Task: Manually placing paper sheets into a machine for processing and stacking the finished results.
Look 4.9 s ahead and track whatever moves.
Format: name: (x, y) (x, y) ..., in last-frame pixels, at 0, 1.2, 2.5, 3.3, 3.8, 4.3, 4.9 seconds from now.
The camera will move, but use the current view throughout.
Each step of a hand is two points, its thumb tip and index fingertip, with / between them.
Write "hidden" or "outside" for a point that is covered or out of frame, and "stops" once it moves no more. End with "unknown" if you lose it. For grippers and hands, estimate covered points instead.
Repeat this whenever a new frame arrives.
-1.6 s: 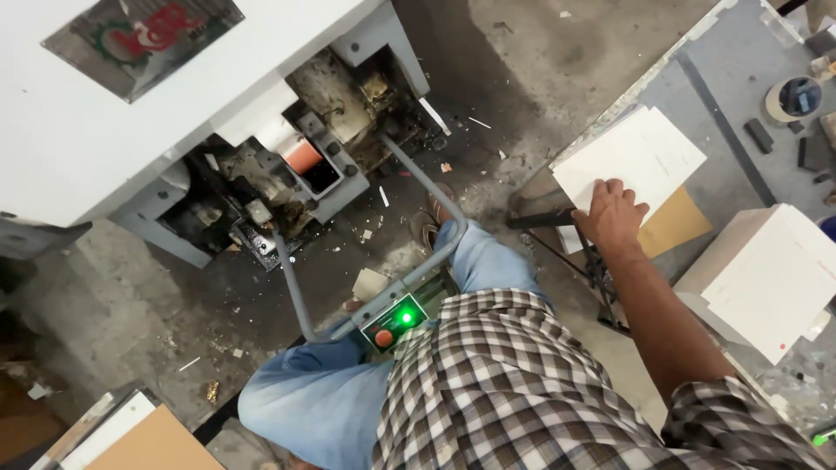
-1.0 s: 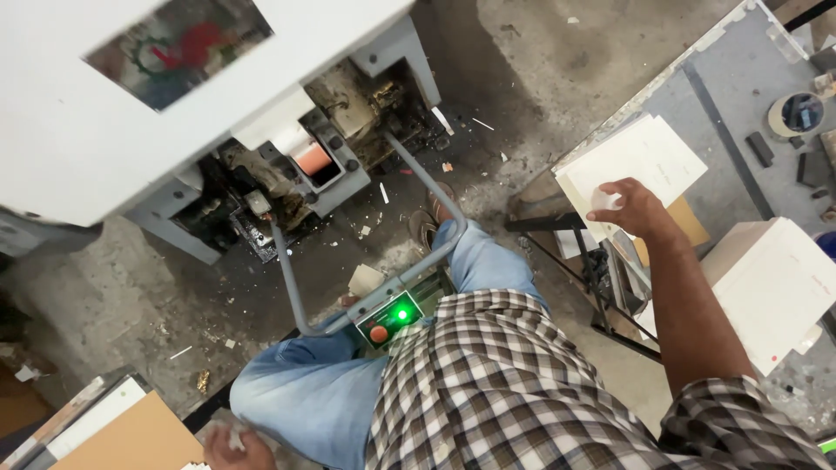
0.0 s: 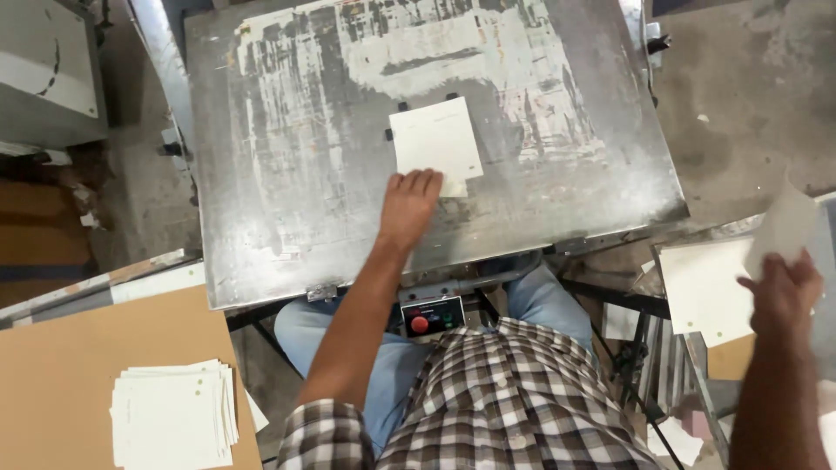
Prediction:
white printed paper sheet: (435, 141) (168, 417) stops
white printed paper sheet: (781, 232) (433, 152) hidden hidden hidden (438, 154) (332, 147)
white printed paper sheet: (712, 287) (712, 287) (712, 287) (739, 270) (735, 273) (697, 282) (565, 143)
left hand: (423, 192)/(435, 175) (238, 410)/(224, 409) unknown
right hand: (766, 257)/(771, 243) (464, 196)/(445, 181) (588, 231)/(603, 209) (673, 295)/(698, 273) (667, 297)/(695, 277) (723, 299)/(719, 286) (588, 211)/(579, 179)

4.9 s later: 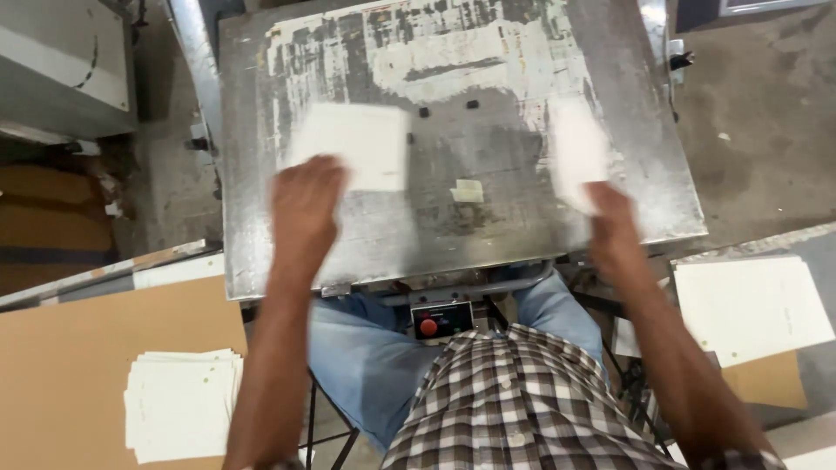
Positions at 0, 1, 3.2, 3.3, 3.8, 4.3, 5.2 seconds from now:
white printed paper sheet: (350, 148) (183, 398) (183, 398) (183, 398) (183, 398) (183, 398) hidden
white printed paper sheet: (577, 154) (447, 160) hidden hidden (454, 111) (453, 153) (167, 414)
white printed paper sheet: (752, 308) (752, 308) (756, 286) (754, 286) (768, 285) (805, 262) (448, 157)
left hand: (319, 192)/(340, 172) (252, 416)/(232, 404) (277, 345)/(262, 337) (284, 335)/(272, 321) (446, 202)/(443, 182) (448, 200)/(457, 184) (214, 416)/(200, 409)
right hand: (598, 222)/(590, 190) (480, 207)/(460, 189) (678, 308)/(704, 286) (676, 308)/(702, 285) (706, 306)/(716, 285) (792, 284)/(791, 266) (483, 205)/(466, 187)

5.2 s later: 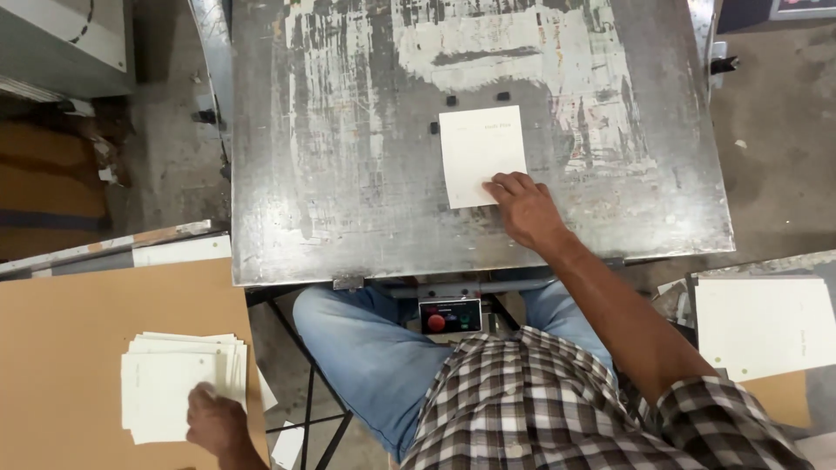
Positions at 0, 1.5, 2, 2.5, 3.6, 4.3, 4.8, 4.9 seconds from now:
white printed paper sheet: (170, 396) hidden hidden hidden (197, 393) (197, 393) hidden hidden
white printed paper sheet: (483, 155) hidden hidden hidden (490, 152) (97, 298) (175, 398) (187, 396)
white printed paper sheet: (763, 326) (763, 326) (763, 326) (774, 309) (793, 317) (504, 175) (482, 160) (482, 159)
right hand: (508, 205)/(491, 185) (566, 220)/(582, 192) (675, 317)/(730, 301) (696, 323)/(723, 302) (806, 339)/(796, 335) (520, 230)/(508, 204) (509, 206)/(491, 188) (509, 206)/(492, 188)

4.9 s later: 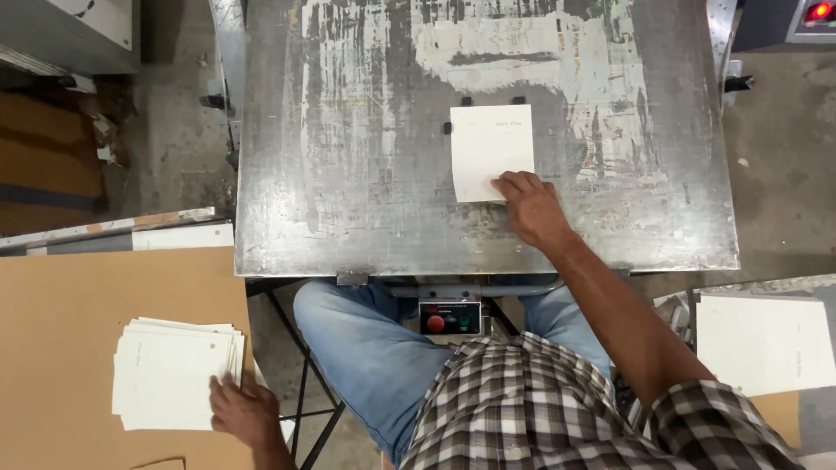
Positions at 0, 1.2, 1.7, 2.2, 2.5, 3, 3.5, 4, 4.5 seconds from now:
white printed paper sheet: (492, 153) hidden hidden hidden hidden (507, 152) (424, 161) (167, 369) (176, 373)
white printed paper sheet: (765, 343) (765, 343) (765, 343) (781, 319) (732, 323) outside (554, 178) (499, 157) (493, 154)
right hand: (516, 202)/(499, 183) (604, 247)/(623, 225) (686, 335)/(739, 323) (704, 342)/(718, 322) (755, 341)/(756, 330) outside (569, 231)/(554, 198) (518, 209)/(501, 186) (514, 203)/(497, 184)

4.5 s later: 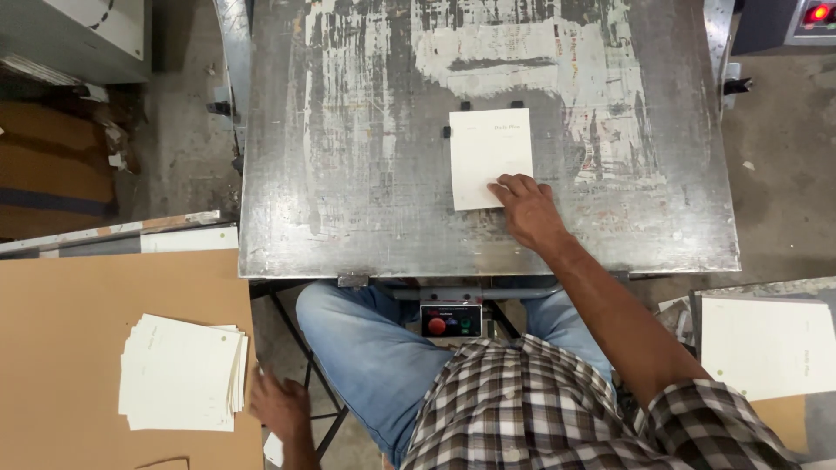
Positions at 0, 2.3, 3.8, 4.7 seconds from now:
white printed paper sheet: (491, 158) hidden (272, 162) (195, 377)
white printed paper sheet: (769, 346) (789, 326) (539, 188) (496, 166)
left hand: (285, 382)/(266, 365) (285, 331)/(280, 326) (246, 229)/(263, 201) (267, 384)/(250, 370)
right hand: (513, 206)/(496, 187) (702, 331)/(724, 320) (555, 234)/(539, 207) (517, 213)/(503, 192)

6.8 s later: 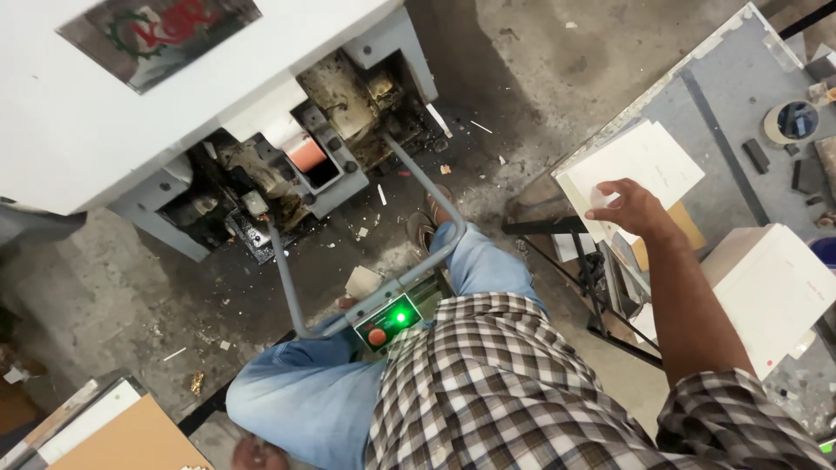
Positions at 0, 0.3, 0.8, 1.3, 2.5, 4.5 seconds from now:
white printed paper sheet: hidden hidden (306, 168) (303, 178) outside hidden
white printed paper sheet: (632, 178) (627, 176) (637, 178) (624, 126) (265, 200) hidden
white printed paper sheet: hidden hidden hidden (606, 210) (606, 210) (633, 176)
left hand: (257, 438)/(235, 431) (236, 385)/(222, 373) (351, 226)/(325, 202) (312, 213)/(315, 191) outside (247, 437)/(227, 436)
right hand: (587, 216)/(600, 190) (582, 215)/(595, 188) (609, 204)/(609, 187) (631, 144)/(627, 140) (355, 210)/(333, 201) (588, 215)/(602, 191)

